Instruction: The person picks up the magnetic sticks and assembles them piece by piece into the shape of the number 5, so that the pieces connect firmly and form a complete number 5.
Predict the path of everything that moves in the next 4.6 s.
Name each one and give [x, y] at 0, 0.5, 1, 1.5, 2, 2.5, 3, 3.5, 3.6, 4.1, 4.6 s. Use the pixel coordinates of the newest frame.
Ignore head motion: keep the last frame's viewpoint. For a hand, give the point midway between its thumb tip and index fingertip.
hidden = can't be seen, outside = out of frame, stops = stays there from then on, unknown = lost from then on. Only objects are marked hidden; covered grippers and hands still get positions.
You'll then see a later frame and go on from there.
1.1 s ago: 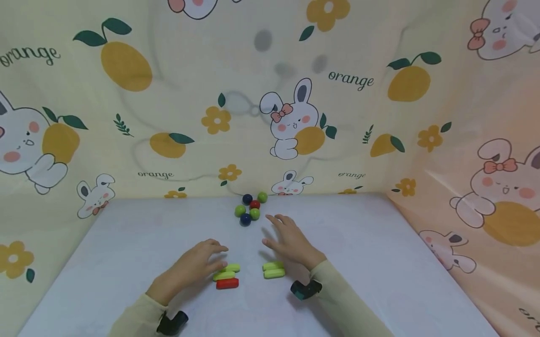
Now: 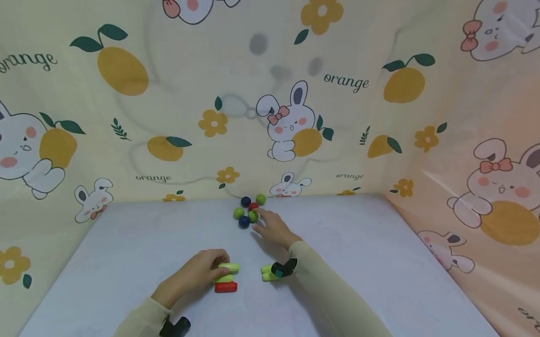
light green magnetic stick: [229, 267] [232, 256] [238, 244] [237, 238] [239, 240] [242, 246] [244, 247] [250, 246] stops
green magnetic ball: [253, 216] [254, 219] [257, 223] [267, 227] [266, 237] [263, 243] [260, 245] [265, 245] stops
left hand: [235, 269] [237, 256] [244, 245] [242, 240] [245, 242] [248, 247] [250, 249] [248, 246] [246, 246] [242, 241] [238, 228]
right hand: [259, 218] [259, 219] [260, 220] [270, 225] [268, 236] [263, 243] [260, 247] [265, 246] stops

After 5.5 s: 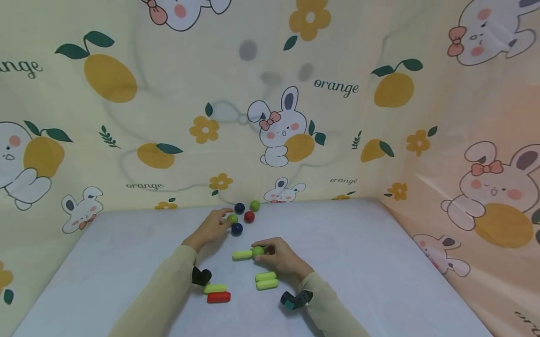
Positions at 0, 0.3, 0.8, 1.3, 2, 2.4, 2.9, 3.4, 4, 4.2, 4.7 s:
green magnetic ball: [233, 220] [230, 221] [215, 229] [214, 233] [217, 249] [221, 253] [224, 255] stops
left hand: [237, 216] [236, 221] [226, 229] [224, 232] [227, 248] [231, 254] stops

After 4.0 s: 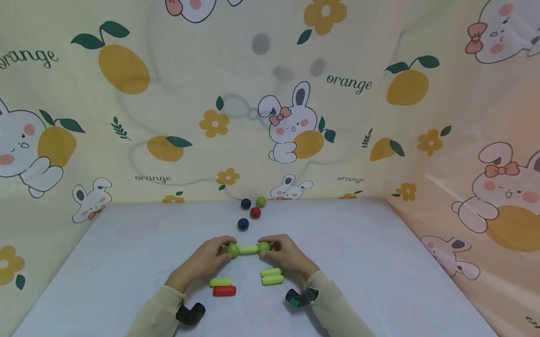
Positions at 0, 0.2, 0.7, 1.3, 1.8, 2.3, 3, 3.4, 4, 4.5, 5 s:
light green magnetic stick: [221, 282] [221, 282] [221, 282] [221, 282] [221, 282] [221, 282] [224, 282] [225, 282] [227, 268] [230, 262] [232, 261]
left hand: [240, 250] [240, 250] [241, 248] [242, 247] [235, 249] [238, 267] [233, 276] [233, 282] [235, 266] [238, 260] [239, 259]

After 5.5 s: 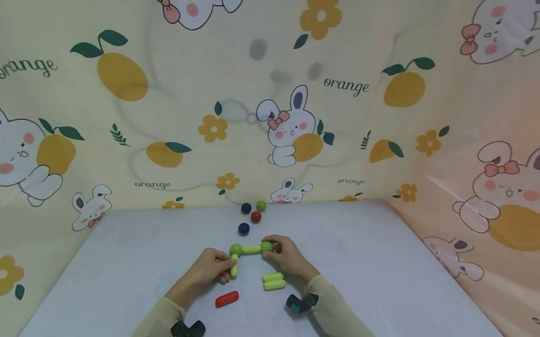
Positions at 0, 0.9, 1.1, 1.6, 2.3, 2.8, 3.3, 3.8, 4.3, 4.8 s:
dark blue magnetic ball: [244, 228] [244, 228] [244, 228] [244, 228] [244, 228] [244, 228] [244, 228] [244, 228] [239, 226] [227, 228]
left hand: [240, 263] [239, 263] [239, 263] [237, 260] [236, 257] [232, 243] [238, 222] [251, 224] [245, 225] [233, 225]

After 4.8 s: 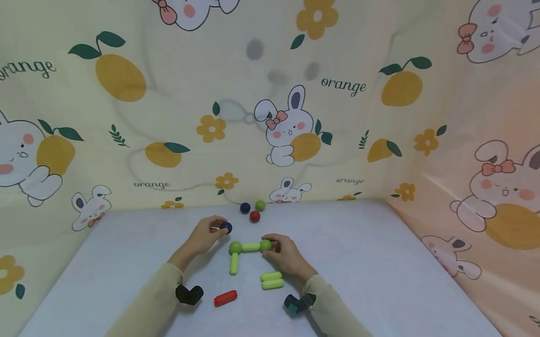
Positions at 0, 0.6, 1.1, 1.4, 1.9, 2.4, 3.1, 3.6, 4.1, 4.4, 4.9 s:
dark blue magnetic ball: [226, 227] [211, 232] [215, 245] [218, 249] [219, 263] [226, 275] [231, 276] stops
left hand: [232, 225] [217, 230] [221, 241] [224, 246] [227, 262] [232, 275] [235, 275] stops
right hand: [267, 245] [269, 240] [255, 244] [244, 259] [238, 265] [237, 260] [235, 258] [254, 241] [271, 242] stops

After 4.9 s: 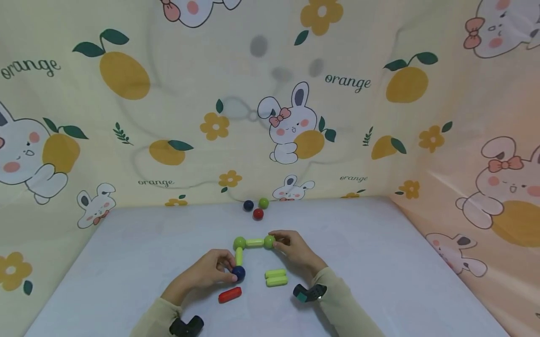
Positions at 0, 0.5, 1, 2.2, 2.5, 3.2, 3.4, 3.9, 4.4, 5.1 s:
light green magnetic stick: [275, 273] [275, 273] [275, 273] [275, 273] [275, 273] [275, 273] [273, 275] [271, 283] [264, 275] [256, 269]
light green magnetic stick: [277, 281] [277, 281] [277, 281] [277, 281] [277, 281] [277, 281] [276, 284] [275, 294] stops
left hand: [242, 273] [242, 272] [241, 264] [248, 253] stops
right hand: [276, 239] [276, 238] [276, 239] [277, 235] [281, 230] [278, 264] [277, 274] [275, 284] [267, 274] [260, 268]

